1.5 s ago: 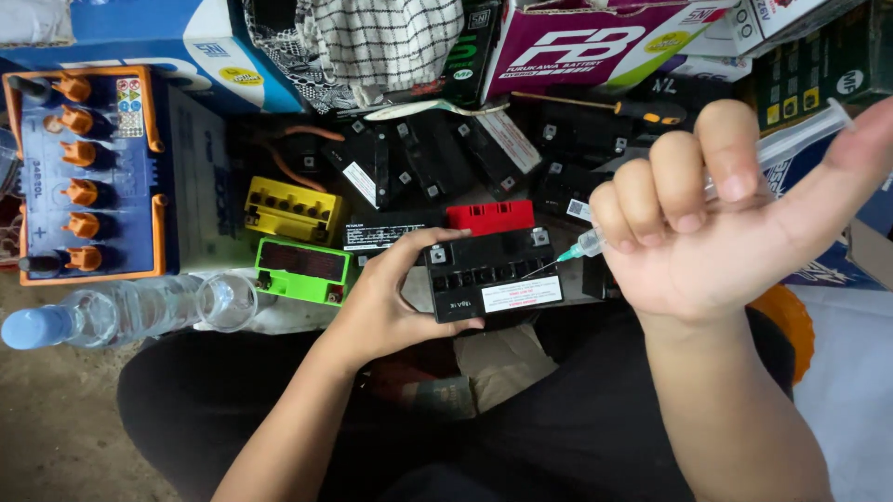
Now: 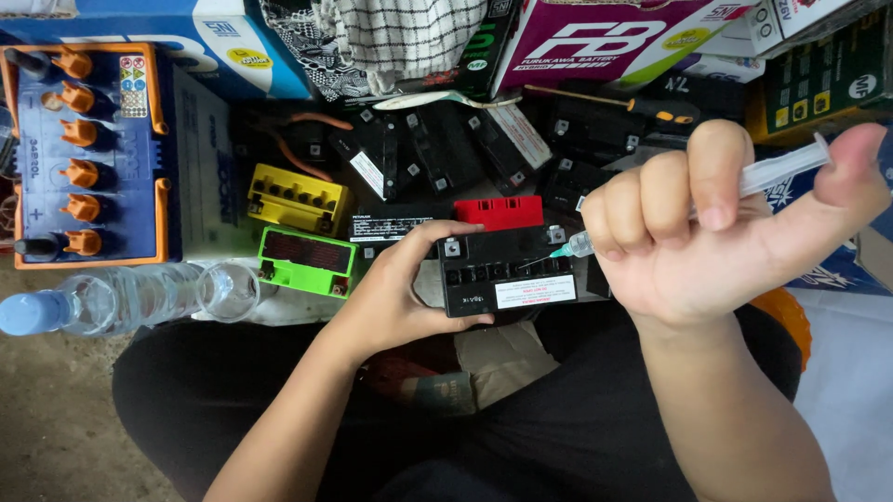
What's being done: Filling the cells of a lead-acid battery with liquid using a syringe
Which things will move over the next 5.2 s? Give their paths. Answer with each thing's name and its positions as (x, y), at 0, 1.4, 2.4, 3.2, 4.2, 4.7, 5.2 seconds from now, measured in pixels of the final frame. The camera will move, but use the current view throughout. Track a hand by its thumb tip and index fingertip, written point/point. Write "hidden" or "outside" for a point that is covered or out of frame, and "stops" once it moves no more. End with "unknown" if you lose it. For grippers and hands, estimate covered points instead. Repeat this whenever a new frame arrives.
clear plastic syringe with green needle hub: (694, 202) (663, 214) (709, 194) (652, 214) (616, 226) (622, 226) (656, 234)
right hand: (870, 162)/(715, 229) (762, 157)/(706, 227) (841, 181)/(794, 132) (724, 197)/(689, 169) (666, 213)/(644, 193) (688, 216)/(644, 196) (741, 222)/(678, 205)

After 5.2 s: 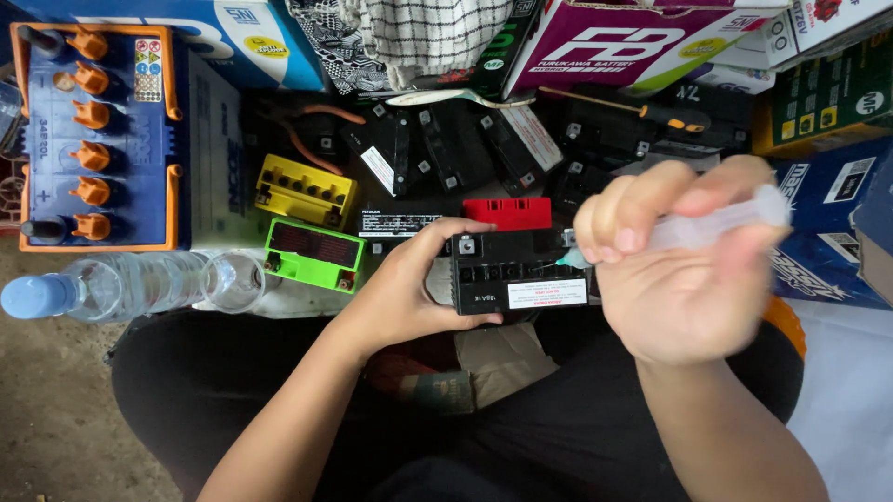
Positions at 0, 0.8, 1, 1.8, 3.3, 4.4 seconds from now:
clear plastic syringe with green needle hub: (673, 233) (753, 271) (724, 246) (691, 236) (631, 252) (658, 256)
right hand: (759, 222)/(695, 204) outside/(859, 224) (869, 184)/(811, 189) (817, 212)/(739, 200) (685, 256)/(662, 230) (749, 256)/(673, 242)

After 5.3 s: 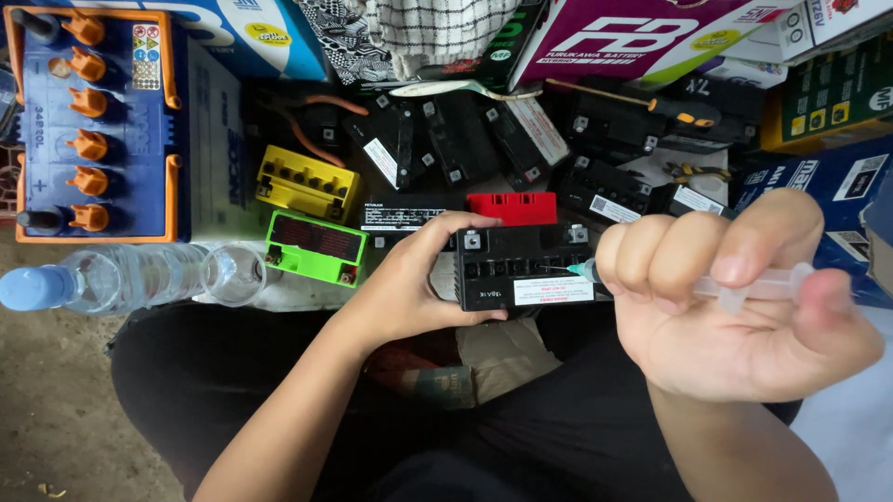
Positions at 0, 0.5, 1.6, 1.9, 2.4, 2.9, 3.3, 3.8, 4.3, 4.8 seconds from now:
clear plastic syringe with green needle hub: (691, 280) (680, 278) (630, 275) (620, 269) (620, 263) (621, 260) (625, 258) (631, 258) stops
right hand: (823, 276)/(729, 276) (810, 264)/(721, 264) (673, 297)/(674, 252) (670, 293)/(652, 250) (662, 279)/(659, 241) (662, 275)/(656, 237) (670, 269)/(655, 239) (684, 264)/(659, 237) (701, 269)/(661, 239) (698, 268)/(657, 242)

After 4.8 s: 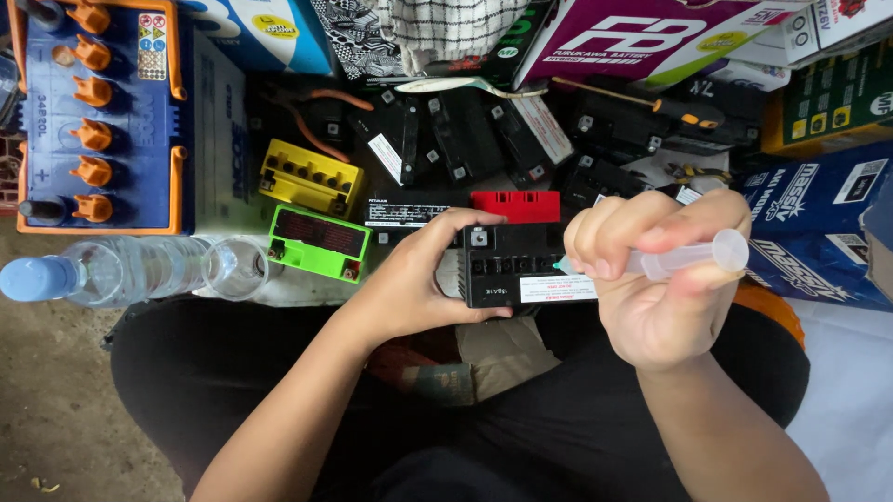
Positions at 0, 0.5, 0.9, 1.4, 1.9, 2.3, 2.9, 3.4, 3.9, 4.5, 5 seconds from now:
clear plastic syringe with green needle hub: (647, 261) (651, 261) (652, 262) (662, 265) (669, 264) (678, 263) (694, 260) (705, 263) (712, 263) (710, 253) (675, 199)
left hand: (496, 321)/(494, 222) (495, 321)/(494, 221) (494, 320)/(493, 221) (495, 320)/(495, 221) (497, 321)/(497, 221) (496, 320)/(496, 222) (496, 320)/(496, 220) (495, 319)/(497, 220) (495, 319)/(497, 220) (495, 326)/(495, 217) (552, 256)/(568, 230)
right hand: (711, 270)/(666, 243) (717, 271)/(667, 243) (716, 274)/(666, 245) (739, 277)/(671, 249) (753, 271)/(676, 244) (760, 263)/(681, 246) (819, 266)/(690, 247) (835, 274)/(695, 256) (849, 272)/(694, 258) (852, 259)/(686, 250) (777, 184)/(658, 188)

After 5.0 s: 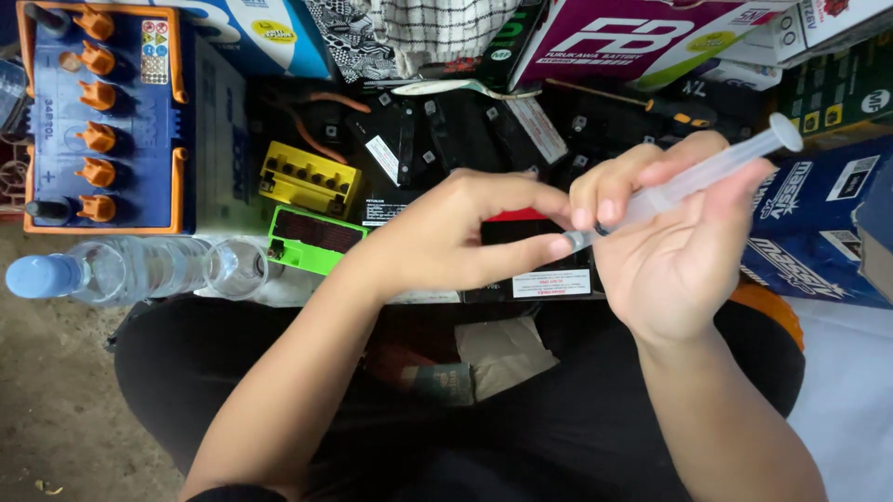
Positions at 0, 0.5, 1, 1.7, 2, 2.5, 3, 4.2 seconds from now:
clear plastic syringe with green needle hub: (670, 192) (646, 179) (636, 169) (638, 159) (639, 157) (642, 158) (640, 152) (645, 142)
left hand: (553, 251)/(569, 226) (558, 242)/(583, 221) (555, 237)/(586, 211) (559, 233)/(586, 207) (557, 233)/(584, 207) stops
right hand: (764, 174)/(653, 181) (696, 169)/(636, 152) (684, 151)/(636, 134) (695, 133)/(644, 121) (699, 132)/(646, 120) (700, 135)/(644, 122) (702, 120)/(642, 112) (721, 104)/(654, 96)

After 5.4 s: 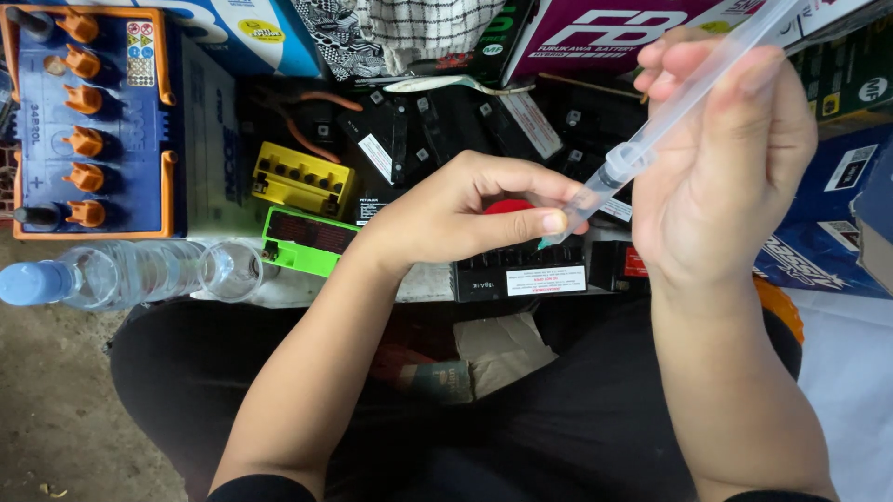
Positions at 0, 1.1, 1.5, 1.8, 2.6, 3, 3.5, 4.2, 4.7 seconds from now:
clear plastic syringe with green needle hub: (659, 131) (659, 133) (666, 139) (665, 141) (646, 149) (638, 147) (631, 148) (616, 152) (601, 165)
right hand: (758, 76)/(673, 69) (763, 95)/(726, 62) (746, 106)/(753, 56) (738, 109)/(771, 51) (708, 100)/(788, 24) (699, 98)/(773, 26) (691, 92)/(758, 31) (670, 96)/(720, 35) (647, 123)/(680, 81)

